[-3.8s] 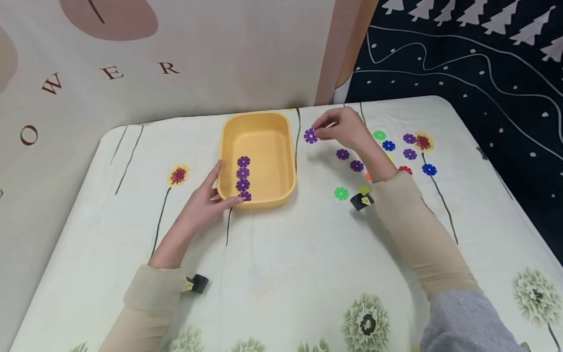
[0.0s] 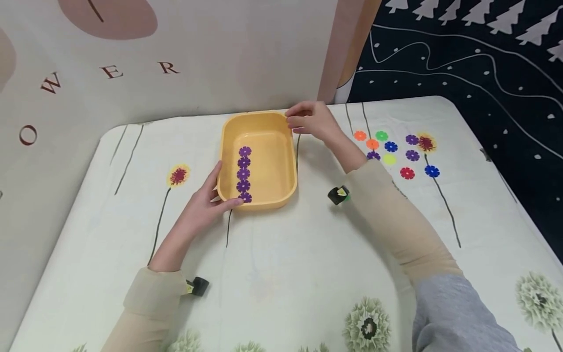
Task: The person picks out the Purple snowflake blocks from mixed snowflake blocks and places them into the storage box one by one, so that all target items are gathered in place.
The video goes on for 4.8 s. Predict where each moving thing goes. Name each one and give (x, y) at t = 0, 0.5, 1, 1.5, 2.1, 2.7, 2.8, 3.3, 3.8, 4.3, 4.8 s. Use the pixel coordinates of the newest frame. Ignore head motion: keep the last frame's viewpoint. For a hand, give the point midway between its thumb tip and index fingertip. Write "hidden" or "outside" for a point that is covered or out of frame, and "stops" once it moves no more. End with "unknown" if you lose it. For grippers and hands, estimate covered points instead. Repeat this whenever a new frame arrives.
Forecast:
purple snowflake block: (344, 155) (344, 155) (344, 155) (344, 155) (342, 149) (316, 128) (309, 126) (269, 127) (247, 134) (250, 140) (250, 143)
right hand: (279, 116) (322, 126) (337, 141) (338, 154) (337, 143) (313, 122) (306, 120) (264, 122) (243, 129) (246, 138) (245, 140)

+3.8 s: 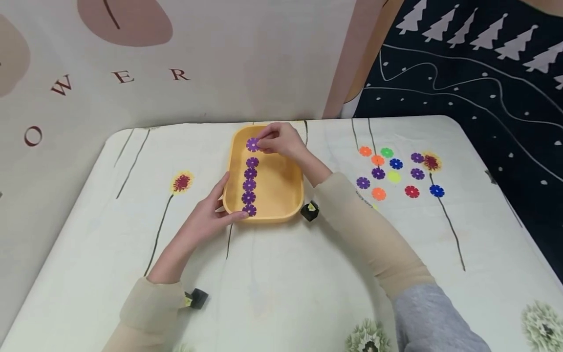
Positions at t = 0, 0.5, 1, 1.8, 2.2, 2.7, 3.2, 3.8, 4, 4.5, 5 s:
purple snowflake block: (363, 183) (363, 183) (363, 183) (363, 183) (363, 183) (363, 183) (363, 183) (363, 183) (366, 182) (360, 176) (345, 164)
right hand: (250, 140) (252, 148) (251, 150) (248, 136) (277, 122) (340, 141) (358, 168) (358, 180) (359, 179) (356, 170) (341, 157)

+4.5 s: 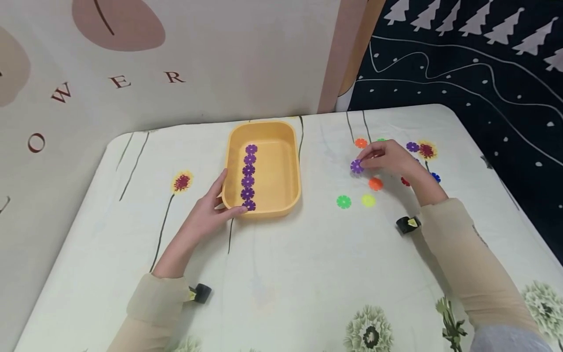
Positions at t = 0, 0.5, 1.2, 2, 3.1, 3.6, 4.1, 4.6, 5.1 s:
purple snowflake block: (356, 167) (340, 156) (291, 155) (254, 197) (263, 202) stops
right hand: (352, 161) (336, 150) (286, 149) (247, 191) (250, 187) (288, 156) (338, 147) (362, 155) (366, 162)

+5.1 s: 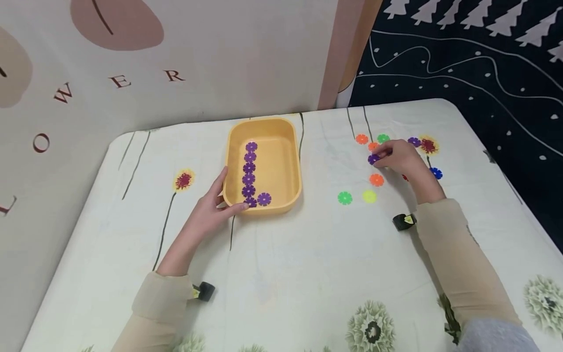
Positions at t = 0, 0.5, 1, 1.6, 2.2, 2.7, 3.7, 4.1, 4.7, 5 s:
purple snowflake block: (373, 158) (372, 159) (350, 146) (304, 144) (261, 166) (259, 184) stops
right hand: (367, 158) (364, 152) (346, 139) (299, 138) (256, 162) (252, 181) (254, 177) (257, 157) (321, 125) (370, 125)

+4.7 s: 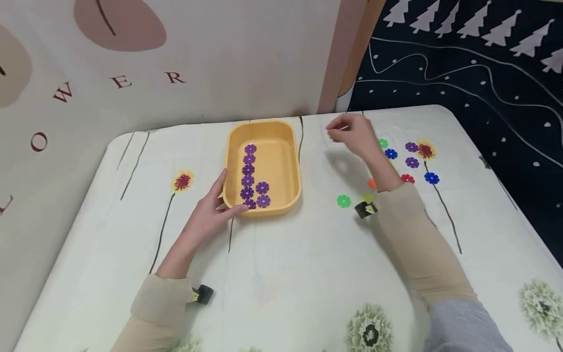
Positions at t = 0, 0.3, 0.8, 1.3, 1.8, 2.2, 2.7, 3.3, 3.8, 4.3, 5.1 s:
purple snowflake block: (412, 162) (412, 162) (412, 162) (411, 162) (409, 162) (380, 149) (312, 144) (258, 167) (260, 178) stops
right hand: (320, 129) (369, 129) (406, 146) (409, 159) (406, 157) (375, 143) (310, 138) (253, 162) (256, 173) (280, 136) (408, 137)

